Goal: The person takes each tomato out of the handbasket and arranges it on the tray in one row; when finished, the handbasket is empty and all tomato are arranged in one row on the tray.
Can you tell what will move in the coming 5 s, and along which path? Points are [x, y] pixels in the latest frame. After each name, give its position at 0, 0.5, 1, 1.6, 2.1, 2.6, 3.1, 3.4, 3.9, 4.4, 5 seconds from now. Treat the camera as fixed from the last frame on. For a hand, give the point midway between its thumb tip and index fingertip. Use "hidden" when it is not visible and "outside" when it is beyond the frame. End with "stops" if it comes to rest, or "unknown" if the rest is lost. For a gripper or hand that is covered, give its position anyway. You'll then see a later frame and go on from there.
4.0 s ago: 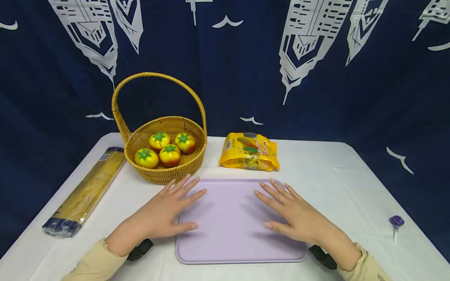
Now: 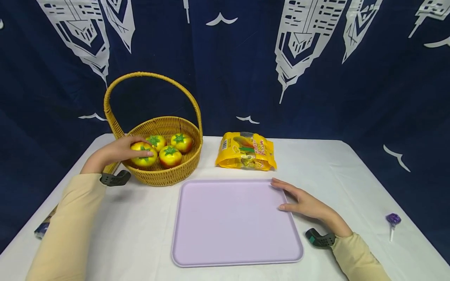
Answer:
yellow-red tomato: [143, 155] [188, 152] [257, 189] [270, 188] stops
left hand: [157, 150] [202, 147] [269, 184] [281, 180] [279, 179] [265, 165] [221, 141] [188, 135] [170, 137] [174, 142] [177, 148]

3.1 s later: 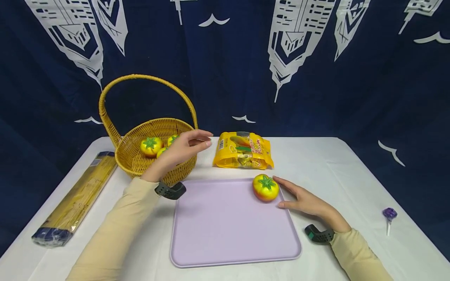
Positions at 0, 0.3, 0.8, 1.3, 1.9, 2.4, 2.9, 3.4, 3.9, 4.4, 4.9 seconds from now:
yellow-red tomato: [165, 155] [165, 155] [165, 155] [165, 155] [170, 157] [170, 158] [171, 160] [172, 142] [223, 169] [239, 187] [241, 189]
left hand: [216, 140] [183, 135] [166, 139] [170, 143] [174, 149] [177, 153] [180, 158] [179, 139] [230, 165] [244, 180] [243, 182]

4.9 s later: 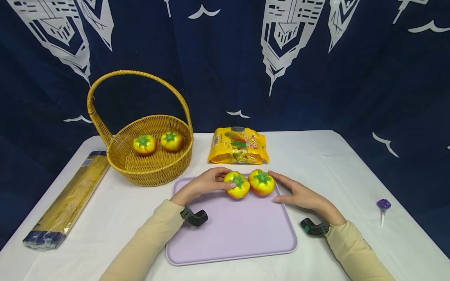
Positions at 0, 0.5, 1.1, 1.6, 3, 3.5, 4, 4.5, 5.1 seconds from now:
yellow-red tomato: [145, 144] [145, 144] [145, 144] [145, 144] [146, 145] [146, 146] [147, 147] [148, 140] [179, 149]
left hand: [238, 179] [227, 171] [164, 128] [137, 119] [153, 139] [153, 142] [153, 143] [153, 137] [184, 149]

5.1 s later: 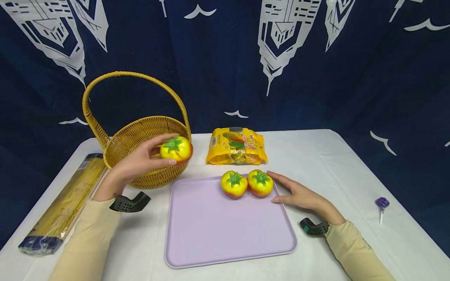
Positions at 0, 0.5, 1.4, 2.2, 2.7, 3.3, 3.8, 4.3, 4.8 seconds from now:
yellow-red tomato: [176, 150] [203, 181] [210, 186] stops
left hand: [181, 150] [208, 180] [215, 184] [192, 155] [164, 116] [156, 121] [153, 124] [164, 131] [177, 137]

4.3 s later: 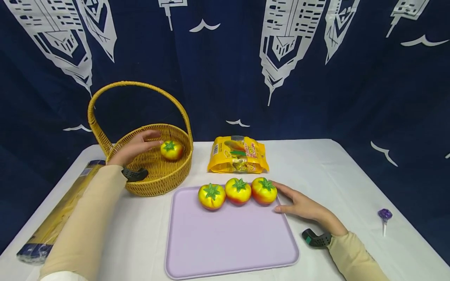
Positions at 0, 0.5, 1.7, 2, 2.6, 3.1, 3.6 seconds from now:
yellow-red tomato: [172, 151] [172, 150] [167, 141] [168, 140] [181, 193] [183, 198] [184, 195]
left hand: [167, 138] [179, 144] [173, 138] [174, 140] [189, 192] [191, 198] [191, 193]

